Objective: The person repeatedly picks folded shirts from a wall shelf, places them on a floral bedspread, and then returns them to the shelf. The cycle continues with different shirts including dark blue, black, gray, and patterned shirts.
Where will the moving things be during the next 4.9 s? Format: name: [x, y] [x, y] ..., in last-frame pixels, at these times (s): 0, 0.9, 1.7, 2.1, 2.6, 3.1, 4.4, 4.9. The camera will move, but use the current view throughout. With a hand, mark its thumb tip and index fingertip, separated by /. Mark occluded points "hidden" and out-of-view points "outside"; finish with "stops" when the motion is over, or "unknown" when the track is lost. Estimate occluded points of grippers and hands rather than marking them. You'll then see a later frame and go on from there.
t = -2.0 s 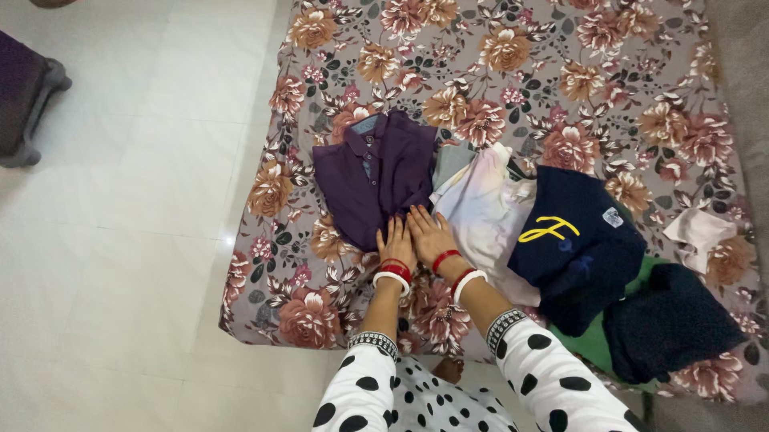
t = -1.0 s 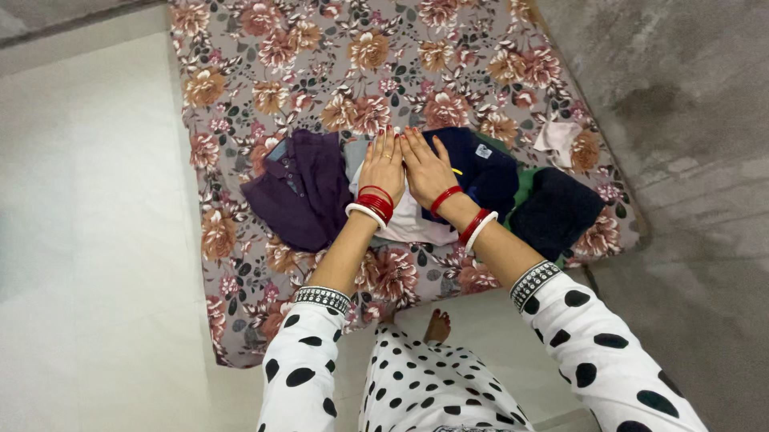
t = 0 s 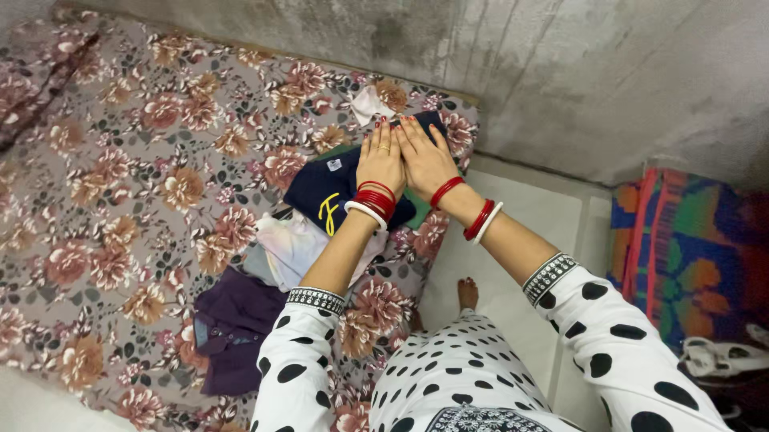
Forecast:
left hand: [398, 155]/[392, 126] [572, 150]/[585, 119] outside outside outside outside outside outside
right hand: [403, 158]/[399, 127] [586, 154]/[602, 122] outside outside outside outside outside outside

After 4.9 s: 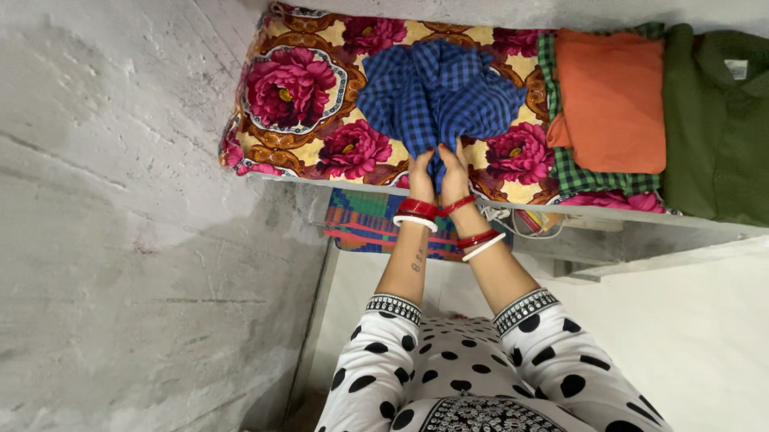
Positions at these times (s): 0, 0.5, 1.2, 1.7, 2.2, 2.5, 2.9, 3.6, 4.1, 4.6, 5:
blue checked shirt: [440, 96] [425, 115] [353, 182] [284, 290] [247, 384] outside outside outside outside outside outside
left hand: [428, 151]/[418, 135] [422, 168]/[423, 153] [343, 236]/[344, 215] [287, 350]/[278, 323] outside outside outside outside outside outside outside
right hand: [442, 147]/[442, 128] [434, 163]/[431, 147] [373, 222]/[357, 201] [316, 327]/[290, 311] outside/[238, 425] outside outside outside outside outside outside

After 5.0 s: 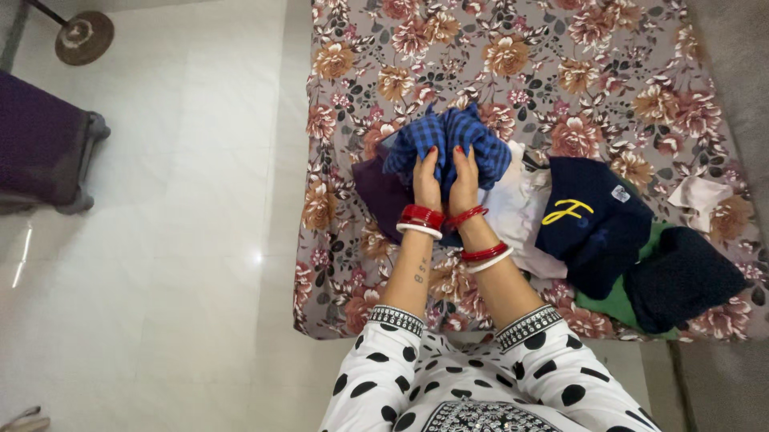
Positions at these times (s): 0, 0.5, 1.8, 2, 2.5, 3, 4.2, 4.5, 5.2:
blue checked shirt: [447, 144] [432, 138] [409, 174] [411, 177] [411, 177] [411, 177] [411, 177] hidden hidden
left hand: [432, 150]/[436, 140] [414, 137]/[417, 127] [414, 206]/[407, 184] [419, 194]/[415, 174] [438, 187]/[439, 165] [506, 206]/[517, 181] outside outside outside
right hand: [458, 152]/[456, 136] [439, 136]/[440, 125] [423, 197]/[432, 195] [423, 194]/[426, 179] [447, 191]/[449, 167] [515, 210]/[526, 184] outside outside outside

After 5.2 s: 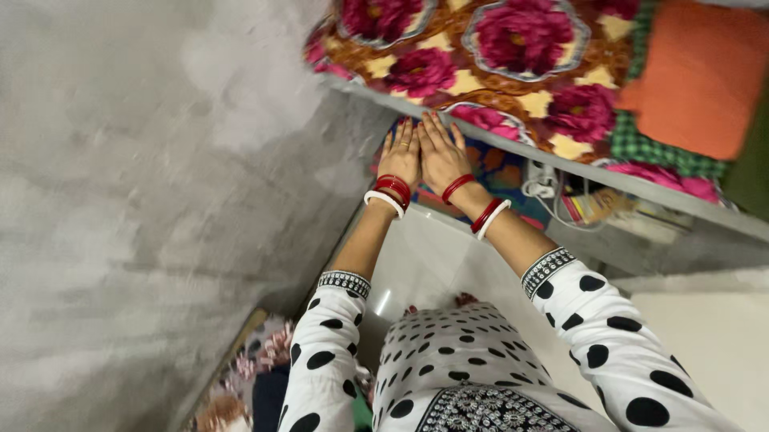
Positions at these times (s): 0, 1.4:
left hand: [415, 151]/[414, 124] [652, 84]/[667, 49]
right hand: [424, 151]/[421, 124] [651, 96]/[673, 63]

